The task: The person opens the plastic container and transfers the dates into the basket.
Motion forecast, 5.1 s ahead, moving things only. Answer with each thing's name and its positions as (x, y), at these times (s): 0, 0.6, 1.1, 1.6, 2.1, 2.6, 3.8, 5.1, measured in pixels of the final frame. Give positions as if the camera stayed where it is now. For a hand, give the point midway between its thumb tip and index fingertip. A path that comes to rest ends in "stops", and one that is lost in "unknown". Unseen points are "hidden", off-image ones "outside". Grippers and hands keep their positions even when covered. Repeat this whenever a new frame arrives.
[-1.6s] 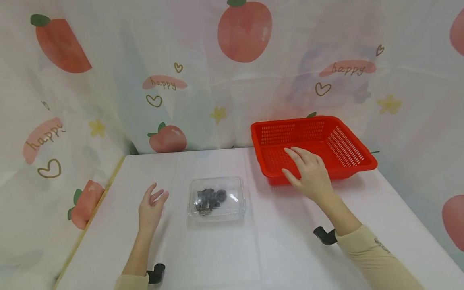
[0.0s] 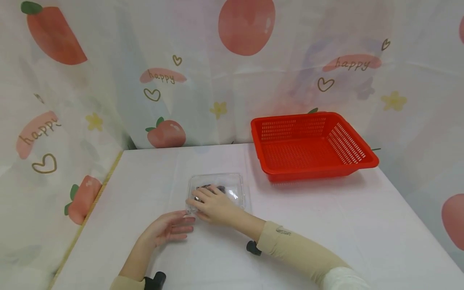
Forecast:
right hand: (200, 207) (198, 211) (197, 212) (198, 212) (200, 209) (199, 196) (221, 144) (220, 148)

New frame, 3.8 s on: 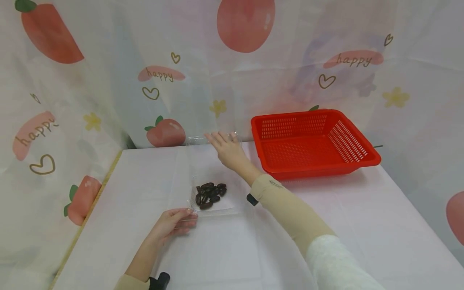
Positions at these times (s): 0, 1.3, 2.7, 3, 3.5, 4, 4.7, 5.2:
dark brown date: (222, 192) (222, 192) (222, 192) (222, 192) (222, 192) (223, 193) (221, 191) (226, 178)
left hand: (202, 210) (201, 210) (197, 189) stops
right hand: (221, 143) (220, 147) (231, 186) (233, 188) (235, 188) (234, 190) (233, 189) (239, 178)

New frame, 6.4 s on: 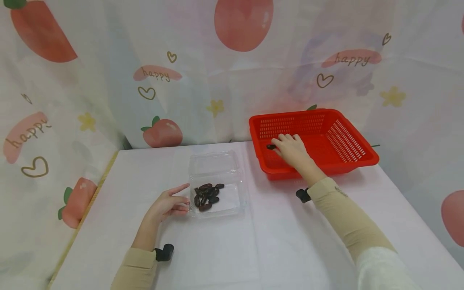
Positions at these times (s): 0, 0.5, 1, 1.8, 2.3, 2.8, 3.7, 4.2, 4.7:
dark brown date: (271, 147) (270, 156) (272, 163) (275, 166) stops
right hand: (281, 148) (279, 155) (281, 159) (269, 141) (241, 160) (227, 189) (225, 201) (224, 200) (225, 190)

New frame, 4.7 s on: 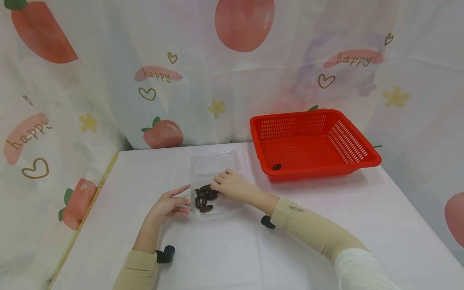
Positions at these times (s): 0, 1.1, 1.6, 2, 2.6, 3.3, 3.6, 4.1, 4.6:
dark brown date: (212, 196) (255, 148) (272, 146) (274, 151) (276, 158) stops
right hand: (226, 191) (266, 150) (282, 149) (284, 152) (285, 156) (282, 145) (268, 145) (239, 171) (226, 188)

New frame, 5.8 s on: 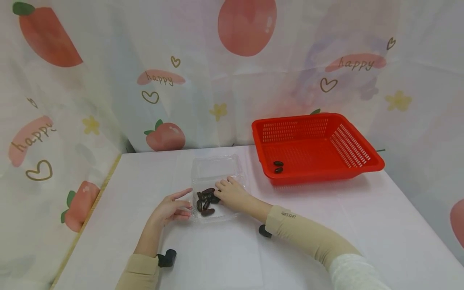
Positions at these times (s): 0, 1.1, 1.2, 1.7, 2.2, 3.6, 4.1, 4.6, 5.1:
dark brown date: (215, 199) (223, 184) (226, 183) (239, 174) (259, 159) (291, 159) (290, 165) (299, 171) (299, 171)
right hand: (226, 198) (236, 184) (239, 182) (252, 174) (271, 160) (301, 159) (301, 162) (301, 150) (280, 146)

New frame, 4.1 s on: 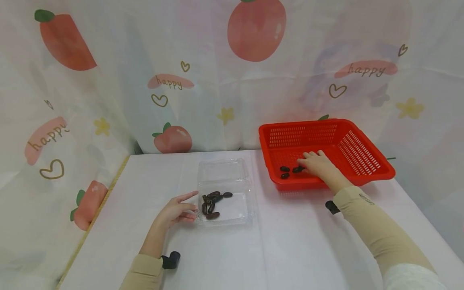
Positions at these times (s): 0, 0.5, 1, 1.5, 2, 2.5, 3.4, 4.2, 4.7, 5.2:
dark brown date: (297, 170) (305, 176) stops
dark brown date: (228, 194) (228, 194) (228, 194) (228, 194) (228, 194) (225, 195) hidden (228, 193) (226, 182) (253, 159)
right hand: (308, 168) (309, 156) (287, 151) (249, 177) (238, 190) (236, 193) (242, 194) (242, 191) (240, 182) (266, 161)

